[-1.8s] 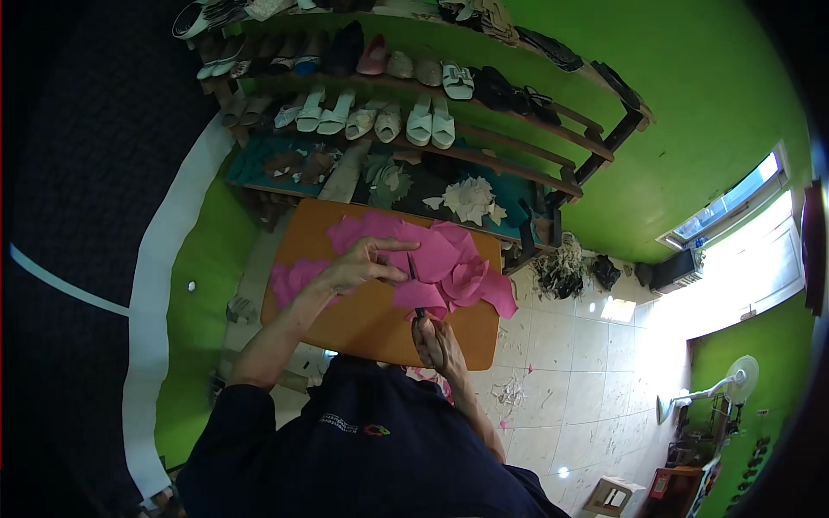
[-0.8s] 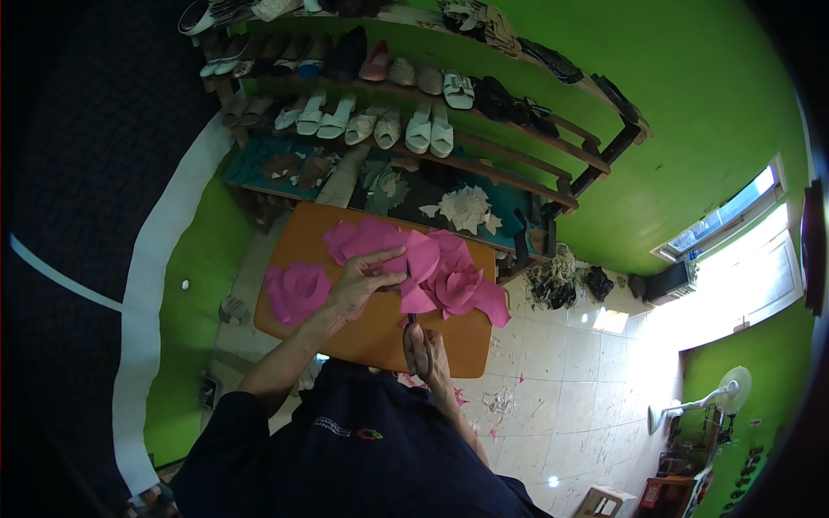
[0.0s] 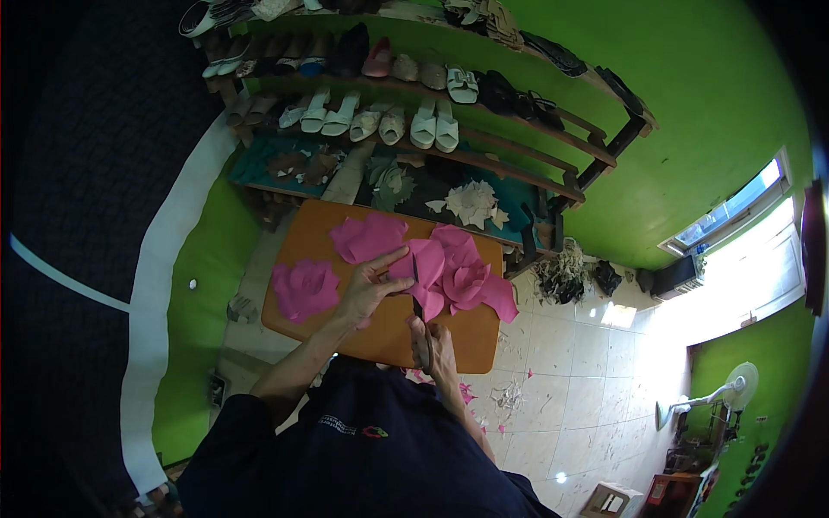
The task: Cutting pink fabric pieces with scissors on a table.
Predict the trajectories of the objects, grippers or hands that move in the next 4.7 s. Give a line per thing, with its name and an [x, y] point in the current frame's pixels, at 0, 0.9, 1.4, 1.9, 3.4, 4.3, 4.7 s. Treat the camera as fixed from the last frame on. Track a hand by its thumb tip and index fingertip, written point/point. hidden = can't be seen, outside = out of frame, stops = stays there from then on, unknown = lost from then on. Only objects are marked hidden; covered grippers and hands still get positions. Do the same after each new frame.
dark metal scissors: [418, 311] [419, 312] [417, 314] [414, 314] [414, 335] [458, 302] [429, 314]
pink fabric piece: [418, 268] [418, 279] [413, 279] [402, 284] [387, 301] [408, 327] [400, 265]
left hand: [410, 285]/[408, 251] [417, 300]/[411, 262] [409, 303]/[404, 268] [406, 299]/[402, 265] [391, 313]/[395, 286] [411, 317]/[416, 296] [413, 281]/[412, 246]
right hand: [411, 318]/[417, 345] [409, 317]/[415, 340] [406, 319]/[408, 337] [402, 319]/[413, 349] [408, 351]/[430, 362] [425, 314]/[441, 315] [422, 324]/[420, 337]

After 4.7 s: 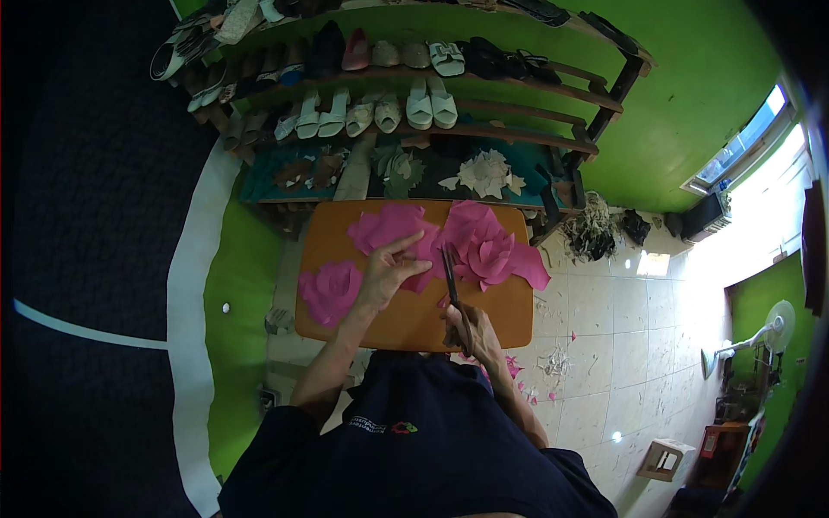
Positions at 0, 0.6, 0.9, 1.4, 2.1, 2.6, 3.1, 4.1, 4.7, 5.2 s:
dark metal scissors: [453, 297] [451, 297] [451, 295] [449, 291] [451, 291] [448, 283] stops
left hand: [430, 266]/[423, 231] [434, 267]/[436, 228] [430, 266]/[432, 230] [432, 267]/[431, 232] [438, 261]/[425, 231] [425, 253]/[417, 236] [435, 261]/[425, 244] [424, 249]/[417, 230] [426, 258]/[419, 235] [426, 262]/[419, 240]
right hand: [447, 308]/[449, 321] [442, 309]/[460, 325] [442, 308]/[459, 329] [447, 302]/[454, 325] [446, 299]/[456, 324] [443, 297]/[446, 320] [437, 290]/[441, 307] stops

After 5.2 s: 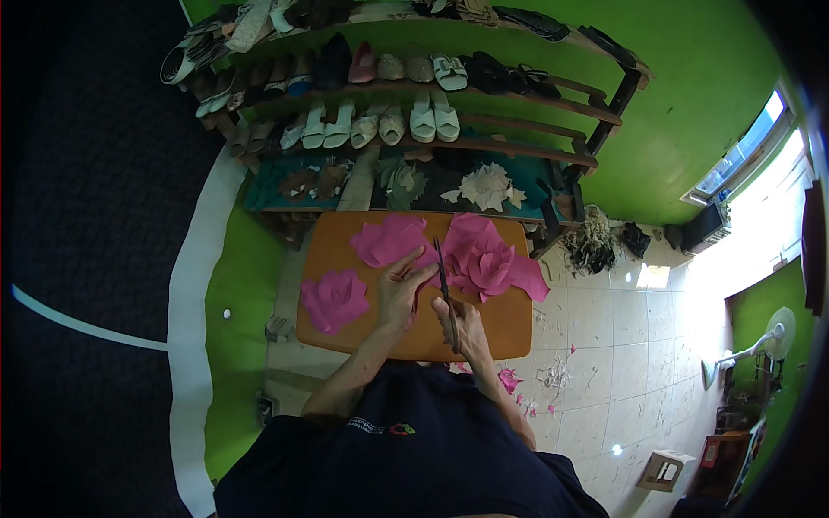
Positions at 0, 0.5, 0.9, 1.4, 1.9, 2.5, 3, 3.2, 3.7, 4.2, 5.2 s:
right hand: [434, 300]/[445, 322] [436, 302]/[451, 329] [439, 305]/[456, 331] [443, 310]/[463, 337] [442, 309]/[458, 332] [444, 306]/[456, 333] [447, 301]/[455, 327] [450, 298]/[453, 326] [442, 300]/[445, 326] [439, 305]/[450, 327] [440, 302]/[451, 322]

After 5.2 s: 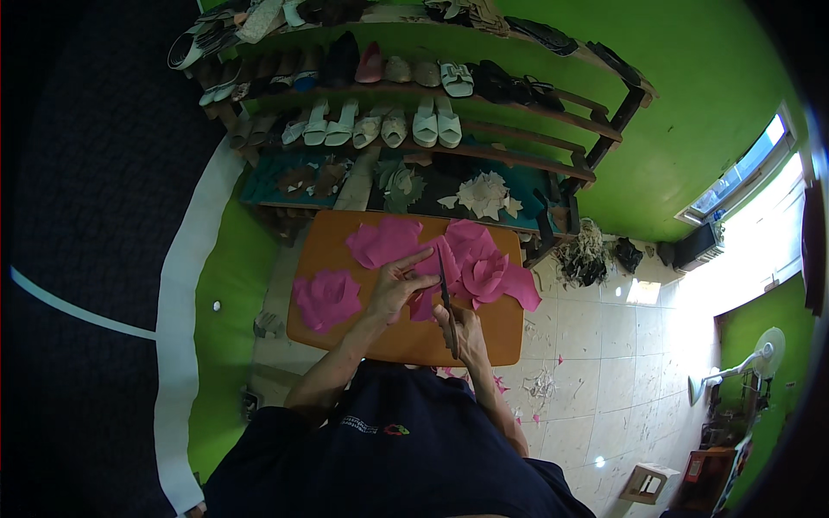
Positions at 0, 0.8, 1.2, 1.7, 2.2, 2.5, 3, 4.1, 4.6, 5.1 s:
dark metal scissors: [446, 298] [442, 313] [444, 310] [446, 317] [444, 321] [445, 321] [447, 333] [486, 365] [492, 363] [496, 352]
pink fabric piece: [429, 269] [410, 271] [412, 279] [410, 285] [416, 294] [413, 297] [343, 283] stops
pink fabric scrap: hidden hidden hidden hidden hidden hidden [401, 287] [452, 329] hidden hidden
thin pink fabric strip: hidden hidden hidden hidden [439, 304] [439, 306] [412, 324] [408, 340] [418, 345] hidden
left hand: [437, 281]/[432, 252] [412, 278]/[422, 267] [412, 288]/[426, 278] [412, 292]/[425, 280] [416, 301]/[429, 284] [419, 305]/[430, 289] [383, 296]/[396, 280] [464, 361]/[466, 341] [422, 363]/[409, 335] [443, 328]/[445, 323]
right hand: [434, 307]/[444, 327] [441, 325]/[443, 345] [435, 325]/[450, 344] [434, 329]/[453, 349] [434, 332]/[447, 350] [434, 332]/[449, 351] [436, 342]/[449, 359] [475, 371]/[477, 391] [483, 365]/[484, 389] [486, 356]/[490, 382]

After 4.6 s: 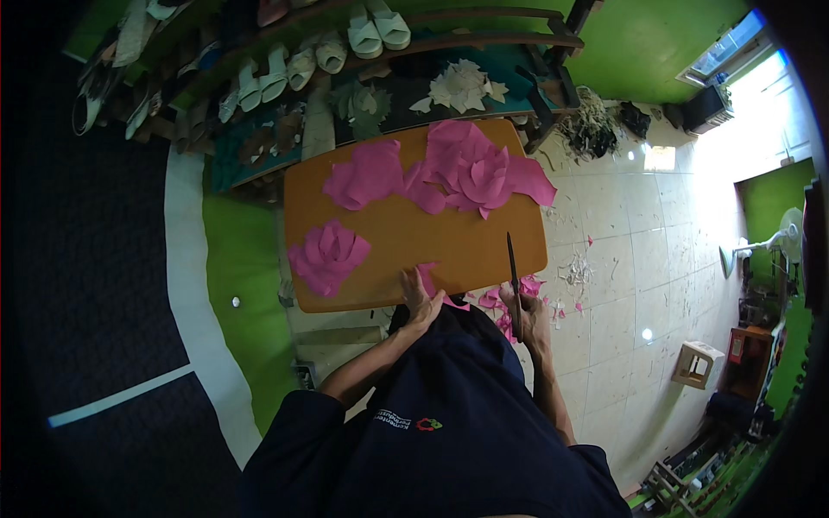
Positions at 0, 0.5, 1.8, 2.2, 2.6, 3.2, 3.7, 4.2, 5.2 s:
dark metal scissors: [516, 285] [517, 272] [523, 272] [501, 257] [473, 251] [459, 237] [457, 223] stops
curved pink fabric piece: [425, 190] [425, 190] [438, 179] [412, 160] [383, 176] [395, 157] [428, 171] [421, 179] [425, 190]
left hand: [444, 291]/[422, 265] [455, 250]/[457, 243] [425, 192]/[417, 175] [396, 166]/[376, 152] [372, 168]/[345, 149] [390, 162]/[381, 139] [433, 181]/[406, 152] [429, 187]/[405, 160] [435, 199]/[412, 171]
right hand: [506, 291]/[513, 315] [506, 281]/[518, 307] [511, 279]/[513, 299] [491, 267]/[503, 284] [466, 269]/[488, 286] [448, 259]/[463, 271] [445, 234]/[449, 250] [438, 238]/[451, 246] [442, 233]/[458, 254]

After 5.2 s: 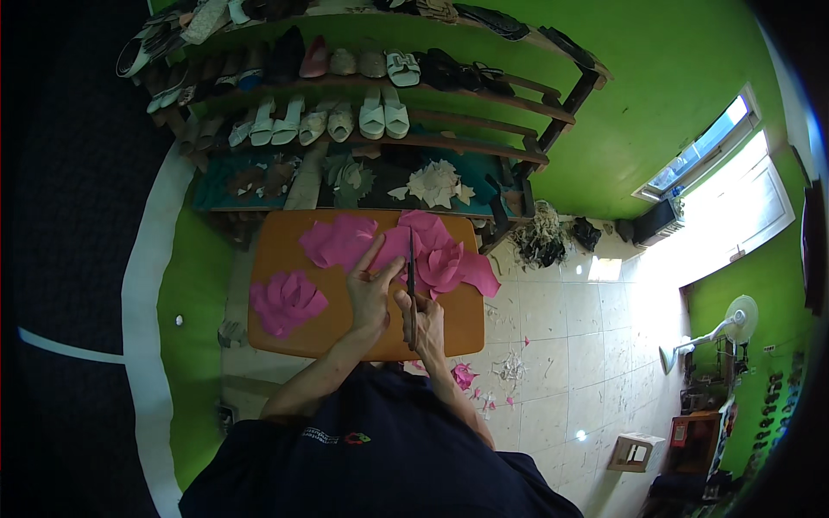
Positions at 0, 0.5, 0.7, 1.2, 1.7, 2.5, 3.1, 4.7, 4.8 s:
dark metal scissors: [412, 285] [406, 290] [404, 301] [400, 314] [401, 314] [401, 306] [396, 306] [394, 313] [399, 312]
curved pink fabric piece: [395, 250] [389, 253] [371, 256] [368, 238] [370, 241] [383, 245] [377, 244] [382, 271] [384, 273]
left hand: [399, 263]/[384, 238] [392, 263]/[377, 240] [375, 254]/[365, 238] [374, 267]/[380, 235] [375, 275]/[384, 240] [380, 279]/[391, 239] [371, 271]/[379, 237] [370, 287]/[393, 254] [371, 287]/[393, 252]
right hand: [398, 292]/[407, 315] [396, 296]/[405, 325] [391, 311]/[400, 334] [387, 327]/[402, 341] [386, 328]/[405, 342] [387, 324]/[407, 340] [384, 324]/[408, 346] [387, 327]/[402, 344] [391, 324]/[399, 341]

